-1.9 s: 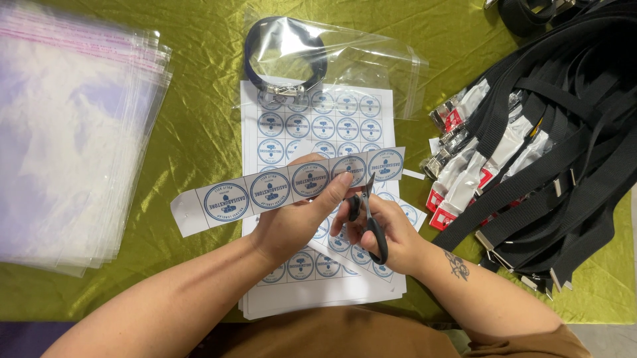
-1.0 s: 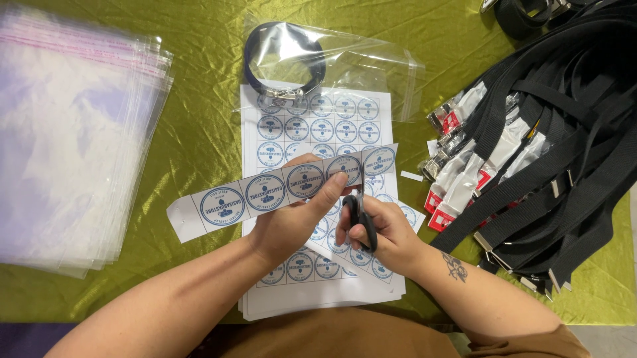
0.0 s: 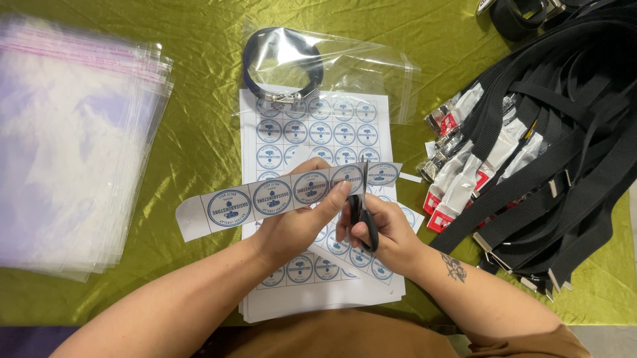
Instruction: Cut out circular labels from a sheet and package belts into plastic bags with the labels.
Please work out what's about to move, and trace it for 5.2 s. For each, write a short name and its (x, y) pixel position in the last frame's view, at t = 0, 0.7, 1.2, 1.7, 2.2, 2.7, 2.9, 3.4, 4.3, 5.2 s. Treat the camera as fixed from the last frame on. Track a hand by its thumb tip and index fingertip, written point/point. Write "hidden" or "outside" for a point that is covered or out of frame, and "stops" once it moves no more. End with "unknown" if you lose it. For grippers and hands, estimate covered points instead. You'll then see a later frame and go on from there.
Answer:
black-handled scissors: (362, 207) (358, 203) (364, 185) (366, 207) stops
strip of circular labels: (285, 194) (280, 189) (259, 159) (304, 175) (332, 176) stops
single circular label: (383, 174) (375, 169) (339, 127) (380, 178) (393, 165) (372, 170) (375, 176) (434, 93) (336, 109) (326, 110)
coiled black belt in clear plastic bag: (295, 72) (295, 72) (295, 72) (295, 72) (295, 72) (295, 72) (295, 72) (295, 72) (318, 81) (317, 85)
left hand: (356, 188)/(347, 194) (347, 179)/(337, 179) (315, 130)/(314, 137) (359, 174)/(354, 182) (375, 191)/(371, 201) (359, 176)/(358, 179) (362, 177)/(358, 183) (270, 89)/(257, 60) (313, 133)/(284, 72) (313, 139)/(286, 77)
right hand: (351, 227)/(343, 225) (346, 217)/(341, 227) (372, 205)/(378, 189) (373, 189)/(382, 178) (402, 168)/(397, 158) (398, 168)/(382, 155) (383, 174)/(379, 167) (445, 99)/(443, 93) (347, 116)/(343, 103) (326, 118)/(325, 108)

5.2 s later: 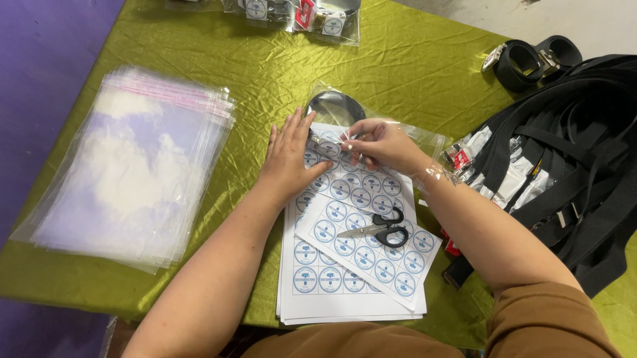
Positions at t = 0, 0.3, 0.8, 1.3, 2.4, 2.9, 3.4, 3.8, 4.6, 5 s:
coiled black belt in clear plastic bag: (338, 121) (340, 121) (348, 133) (359, 136) (365, 150) (364, 153) (362, 154) (358, 156) (361, 139) (357, 146)
left hand: (333, 164)/(314, 113) (328, 164)/(319, 115) (350, 158)/(332, 154) (322, 126)/(314, 117) (324, 128)/(320, 124) (314, 125)/(301, 113) (318, 128)/(313, 104) (315, 126)/(316, 111) (336, 139)/(343, 123) (337, 134)/(337, 140)
right hand: (346, 147)/(345, 140) (348, 145)/(350, 145) (476, 102)/(470, 99) (412, 106)/(412, 108) (415, 141)/(416, 135) (412, 143)/(416, 142) (411, 142)/(410, 134) (410, 145)/(405, 148) (409, 142)/(401, 141) (380, 158)/(374, 152)

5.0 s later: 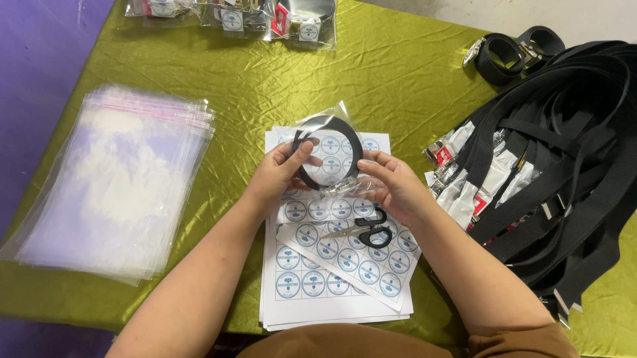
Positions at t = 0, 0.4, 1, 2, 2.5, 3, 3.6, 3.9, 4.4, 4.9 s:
coiled black belt in clear plastic bag: (327, 152) (333, 148) (336, 115) outside outside outside outside stops
black belt with red-tagged buckle: hidden hidden hidden hidden hidden hidden hidden hidden (470, 187) (474, 119)
left hand: (312, 141)/(316, 146) (308, 139)/(313, 141) (296, 126)/(290, 121) (303, 124)/(302, 120) (306, 123)/(307, 122) (308, 123)/(310, 124) (319, 131)/(319, 129) (325, 142)/(327, 140) (326, 146)/(327, 145) (353, 171)/(348, 139)
right hand: (359, 162)/(355, 156) (365, 161)/(360, 153) (361, 123)/(366, 113) outside outside outside (288, 45)/(294, 4) (422, 105)/(412, 76) (450, 195)/(469, 184) (446, 158)/(450, 140)

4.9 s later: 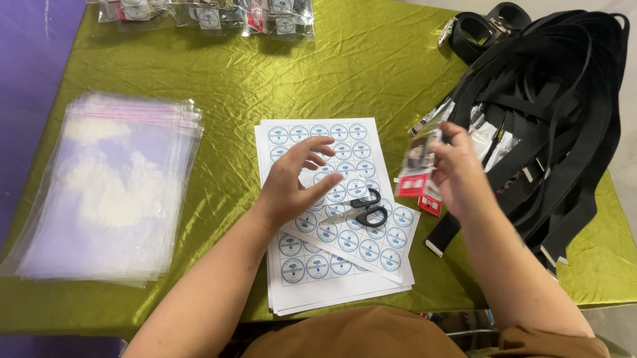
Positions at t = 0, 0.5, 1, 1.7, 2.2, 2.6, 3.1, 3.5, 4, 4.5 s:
black belt with red-tagged buckle: (453, 109) (420, 95) (403, 97) (406, 93) (402, 93) (402, 95) (404, 106) (404, 104) (410, 110) (404, 111)
left hand: (341, 174)/(332, 142) (331, 161)/(328, 136) (312, 151)/(309, 126) (311, 163)/(317, 124) (329, 170)/(331, 152) (316, 155)/(299, 126) (322, 162)/(316, 146) (322, 157)/(313, 140) (342, 192)/(336, 156) (330, 166)/(324, 148)
right hand: (430, 150)/(432, 132) (343, 187)/(336, 154) (354, 178)/(345, 155) (345, 179)/(349, 161) (342, 187)/(346, 163) (346, 190)/(333, 187) (329, 206)/(332, 175) (346, 196)/(330, 169) (352, 178)/(343, 169) (335, 193)/(343, 158)

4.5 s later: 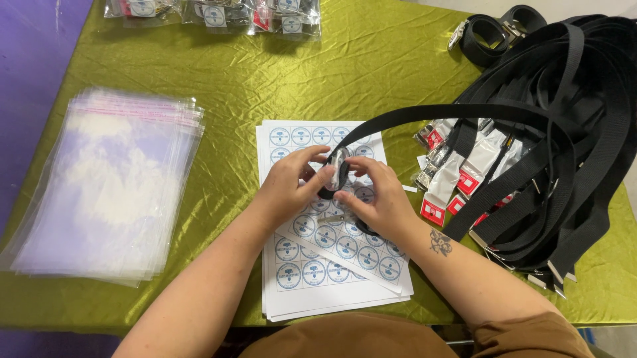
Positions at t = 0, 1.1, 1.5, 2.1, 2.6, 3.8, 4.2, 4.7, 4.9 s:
black belt with red-tagged buckle: (413, 113) (412, 131) (408, 133) (376, 117) (390, 107) (356, 63) (354, 70) (342, 86) (343, 87)
left hand: (334, 168)/(329, 149) (348, 200)/(340, 163) (320, 172)/(320, 151) (261, 146)/(254, 126) (260, 144)/(249, 128) (277, 149)/(271, 129) (283, 155)/(268, 123) (289, 149)/(275, 134) (295, 169)/(291, 149)
right hand: (339, 196)/(348, 160) (355, 187)/(341, 177) (366, 168)/(364, 138) (389, 157)/(398, 124) (474, 130)/(502, 101) (437, 171)/(406, 160) (395, 165)/(400, 172) (386, 177)/(367, 166) (383, 172)/(360, 158)

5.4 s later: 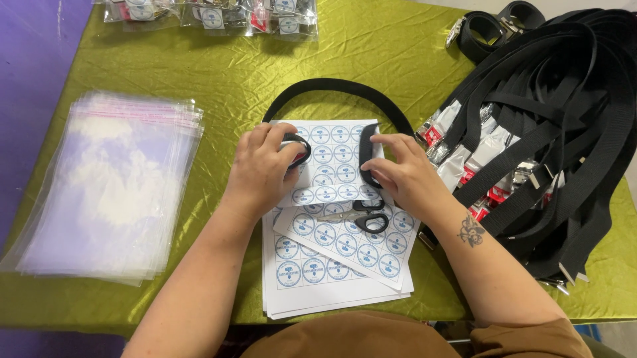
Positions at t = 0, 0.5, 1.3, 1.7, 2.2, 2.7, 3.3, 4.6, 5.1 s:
black belt with red-tagged buckle: (336, 86) (324, 86) (318, 86) (314, 86) (304, 83) (295, 82) (289, 58) (305, 95) (311, 108)
left hand: (289, 167)/(296, 156) (279, 161)/(286, 152) (293, 162)/(299, 163) (309, 161)/(307, 144) (308, 185)/(314, 174) (311, 168)/(317, 156) (305, 161)/(313, 148) (302, 167)/(314, 159) (309, 171)/(320, 166)
right hand: (373, 169)/(366, 166) (388, 156)/(386, 154) (383, 163)/(381, 155) (386, 164)/(373, 149) (392, 169)/(367, 154) (378, 157)/(371, 149) (361, 83)/(365, 78) (355, 119)/(337, 99) (317, 116)/(324, 105)

